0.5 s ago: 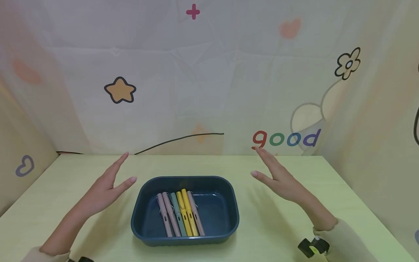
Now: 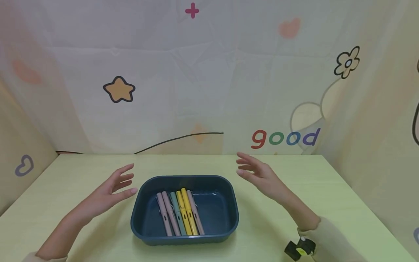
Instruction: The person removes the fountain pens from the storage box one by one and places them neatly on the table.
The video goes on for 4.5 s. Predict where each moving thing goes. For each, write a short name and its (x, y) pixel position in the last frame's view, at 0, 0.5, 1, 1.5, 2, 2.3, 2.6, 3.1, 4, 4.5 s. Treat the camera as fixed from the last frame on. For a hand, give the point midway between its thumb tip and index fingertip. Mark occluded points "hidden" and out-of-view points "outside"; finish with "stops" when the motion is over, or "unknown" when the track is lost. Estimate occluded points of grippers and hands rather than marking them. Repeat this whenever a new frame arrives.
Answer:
grayish-pink fountain pen: (195, 212) (195, 212) (195, 212) (195, 212) (195, 212) (194, 210) (194, 212) (197, 212) (208, 202) (222, 193)
left hand: (142, 173) (147, 186) (151, 194) stops
right hand: (237, 162) (218, 175) (203, 187) (198, 199) (197, 203) (197, 209) (196, 210) (198, 202) (207, 189) (219, 180)

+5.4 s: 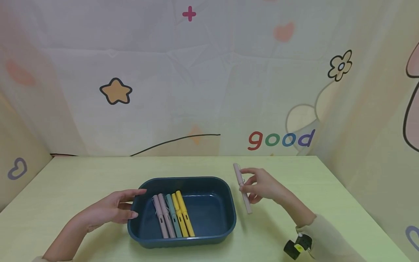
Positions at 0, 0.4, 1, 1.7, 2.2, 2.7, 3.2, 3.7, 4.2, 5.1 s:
grayish-pink fountain pen: (243, 188) (248, 192) (249, 197) (248, 200) stops
right hand: (240, 177) (245, 180) (246, 185) (245, 189) (246, 191) (246, 192) (247, 192) (251, 188) (248, 181) (228, 177)

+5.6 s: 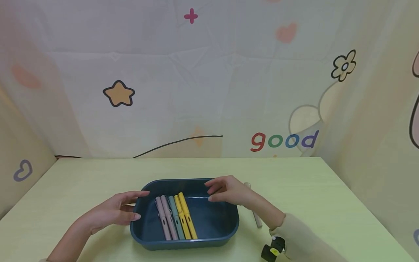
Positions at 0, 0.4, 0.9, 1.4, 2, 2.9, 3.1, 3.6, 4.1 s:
yellow fountain pen: (187, 215) (187, 215) (187, 215) (187, 215) (187, 216) (198, 213) (200, 212) (204, 206) (212, 199)
right hand: (210, 188) (198, 197) (192, 202) (190, 205) (188, 207) (197, 202) (198, 200) (203, 196) (211, 188)

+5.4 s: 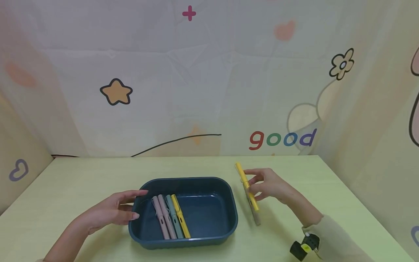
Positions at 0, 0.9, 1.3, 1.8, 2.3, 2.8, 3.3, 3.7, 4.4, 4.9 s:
yellow fountain pen: (247, 187) (263, 196) (265, 199) (264, 200) (265, 201) stops
right hand: (245, 177) (259, 187) (261, 190) (261, 191) stops

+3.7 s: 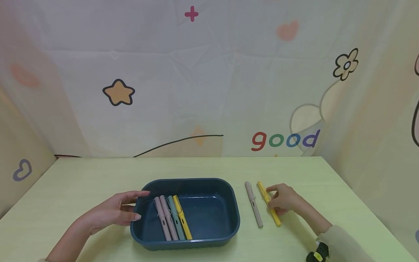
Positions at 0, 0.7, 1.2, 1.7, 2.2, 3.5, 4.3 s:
right hand: (265, 195) (266, 195) (265, 195) (265, 191) (250, 180) (189, 201) (185, 208)

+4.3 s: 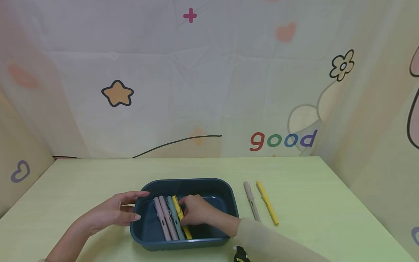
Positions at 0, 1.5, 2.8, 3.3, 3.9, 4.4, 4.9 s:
yellow fountain pen: (181, 217) (203, 204) (250, 189) (263, 191) (275, 192) (280, 196) (283, 201)
right hand: (184, 208) (201, 195) (246, 178) (258, 181) (269, 184) (274, 188) (277, 192)

